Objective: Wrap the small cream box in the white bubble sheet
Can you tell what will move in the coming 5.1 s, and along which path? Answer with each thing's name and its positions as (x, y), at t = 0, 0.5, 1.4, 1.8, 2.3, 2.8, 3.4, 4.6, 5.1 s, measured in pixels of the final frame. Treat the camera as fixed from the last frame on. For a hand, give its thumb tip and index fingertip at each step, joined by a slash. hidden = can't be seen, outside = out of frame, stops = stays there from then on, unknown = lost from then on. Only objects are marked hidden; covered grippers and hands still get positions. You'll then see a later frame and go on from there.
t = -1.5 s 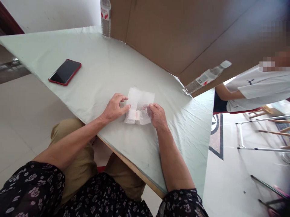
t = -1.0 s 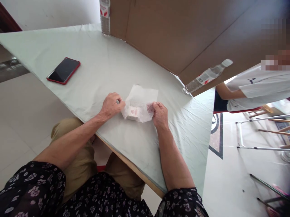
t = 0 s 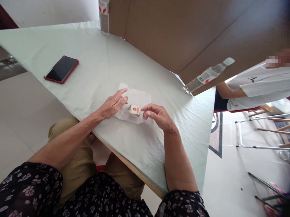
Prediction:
small cream box with red logo: (135, 110) (134, 111) (168, 112) (168, 112) (168, 112) (167, 112) (132, 108) stops
white bubble wrap sheet: (134, 105) (132, 112) (130, 109) (129, 111) (129, 111) (129, 111) (129, 111) (130, 108) (131, 101)
left hand: (127, 97)/(128, 90) (126, 124)/(132, 103) (124, 122)/(129, 101) (122, 121)/(126, 102) (122, 120)/(125, 104) (122, 121)/(126, 102) (122, 122)/(127, 102) (127, 114)/(130, 103) (130, 107)/(129, 108)
right hand: (146, 111)/(141, 111) (137, 114)/(139, 106) (142, 114)/(143, 101) (132, 127)/(132, 106) (134, 126)/(133, 108) (168, 114)/(170, 111) (135, 113)/(132, 103) (135, 123)/(131, 123) (136, 105)/(136, 108)

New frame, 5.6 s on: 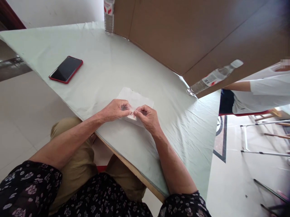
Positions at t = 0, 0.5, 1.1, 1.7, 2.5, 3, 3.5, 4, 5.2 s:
small cream box with red logo: (132, 115) (132, 116) (131, 117) (129, 115) (126, 115) (124, 114) (127, 115) (129, 116) (135, 120)
white bubble wrap sheet: (135, 105) (135, 106) (134, 106) (133, 106) (130, 105) (130, 104) (132, 105) (136, 107) (140, 111)
left hand: (131, 112)/(129, 113) (131, 113)/(130, 113) (131, 113)/(129, 113) (127, 110)/(128, 108) (117, 106)/(112, 100) (119, 109)/(118, 106) (125, 107)/(120, 107) (123, 112)/(130, 113) (133, 118)/(135, 116)
right hand: (135, 111)/(137, 114) (135, 112)/(137, 114) (137, 111)/(136, 112) (130, 118)/(130, 110) (131, 118)/(127, 114) (131, 118)/(127, 114) (131, 117)/(127, 114) (130, 118)/(129, 110) (142, 118)/(150, 106)

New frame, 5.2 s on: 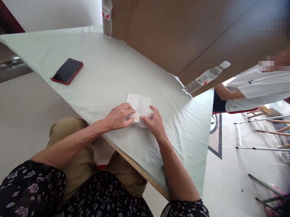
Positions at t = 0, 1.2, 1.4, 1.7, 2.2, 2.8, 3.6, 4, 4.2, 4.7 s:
white bubble wrap sheet: (139, 109) (134, 107) (135, 108) (135, 108) (135, 108) (137, 107) (136, 122) (133, 123) (135, 120) (134, 116)
left hand: (132, 116)/(134, 114) (134, 116)/(136, 108) (132, 117)/(136, 107) (132, 116)/(137, 111) (132, 116)/(136, 114) (132, 116)/(135, 114) (131, 117)/(130, 115) (126, 123)/(132, 117) (128, 120)/(132, 115) (134, 116)/(128, 115)
right hand: (141, 116)/(148, 105) (135, 122)/(134, 103) (139, 120)/(140, 103) (141, 110)/(141, 100) (139, 105)/(142, 99) (135, 102)/(134, 103) (137, 121)/(133, 117) (134, 125)/(131, 118) (135, 121)/(134, 115) (133, 122)/(138, 107)

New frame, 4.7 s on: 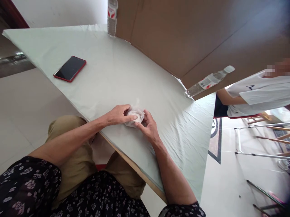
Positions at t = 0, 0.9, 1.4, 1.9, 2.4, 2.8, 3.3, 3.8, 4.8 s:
left hand: (136, 117)/(129, 116) (133, 124)/(140, 115) (133, 123)/(138, 116) (134, 122)/(137, 116) (135, 122)/(139, 115) (137, 118)/(139, 114) (135, 118)/(139, 114) (133, 115)/(137, 110) (134, 113)/(136, 114)
right hand: (134, 123)/(140, 108) (134, 122)/(134, 118) (130, 127)/(135, 115) (130, 125)/(133, 116) (132, 123)/(143, 105) (135, 118)/(144, 104) (136, 117)/(140, 107) (141, 113)/(141, 108) (136, 115)/(134, 116)

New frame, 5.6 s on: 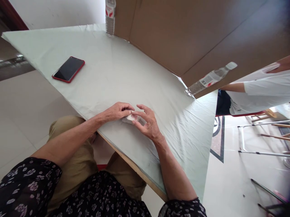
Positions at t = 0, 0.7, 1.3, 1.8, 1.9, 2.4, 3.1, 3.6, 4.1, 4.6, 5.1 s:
white bubble wrap sheet: (130, 119) (133, 117) (133, 114) (132, 114) (133, 114) (135, 115) (138, 114) (136, 113) (137, 112) (138, 111) (139, 110)
left hand: (132, 112)/(135, 112) (126, 113)/(131, 101) (127, 119)/(136, 103) (128, 116)/(135, 106) (129, 116)/(135, 107) (135, 117)/(136, 105) (136, 117)/(138, 100) (132, 113)/(134, 110) (131, 112)/(135, 107) (131, 107)/(127, 105) (123, 105)/(123, 106)
right hand: (133, 121)/(132, 114) (134, 123)/(140, 102) (132, 122)/(136, 105) (135, 116)/(135, 112) (134, 114)/(135, 112) (139, 109)/(137, 111) (152, 88)/(150, 90) (151, 96)/(152, 95) (147, 108)/(146, 111) stops

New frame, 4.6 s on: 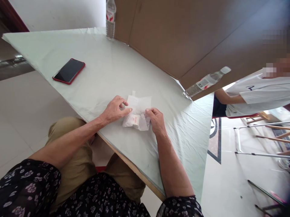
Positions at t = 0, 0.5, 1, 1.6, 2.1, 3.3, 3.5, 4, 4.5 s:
white bubble wrap sheet: (137, 113) (138, 111) (136, 109) (135, 109) (132, 117) stops
left hand: (131, 109)/(127, 107) (123, 106)/(123, 108) (115, 102)/(116, 102) (124, 111)/(129, 99) (125, 113)/(130, 106) (127, 125)/(133, 107) (125, 125)/(129, 105) (125, 126)/(130, 110) (126, 124)/(130, 108)
right hand: (146, 109)/(146, 113) (148, 109)/(147, 113) (153, 109)/(153, 108) (145, 112)/(144, 108) (144, 120)/(145, 123) (138, 124)/(140, 112) (132, 126)/(136, 112) stops

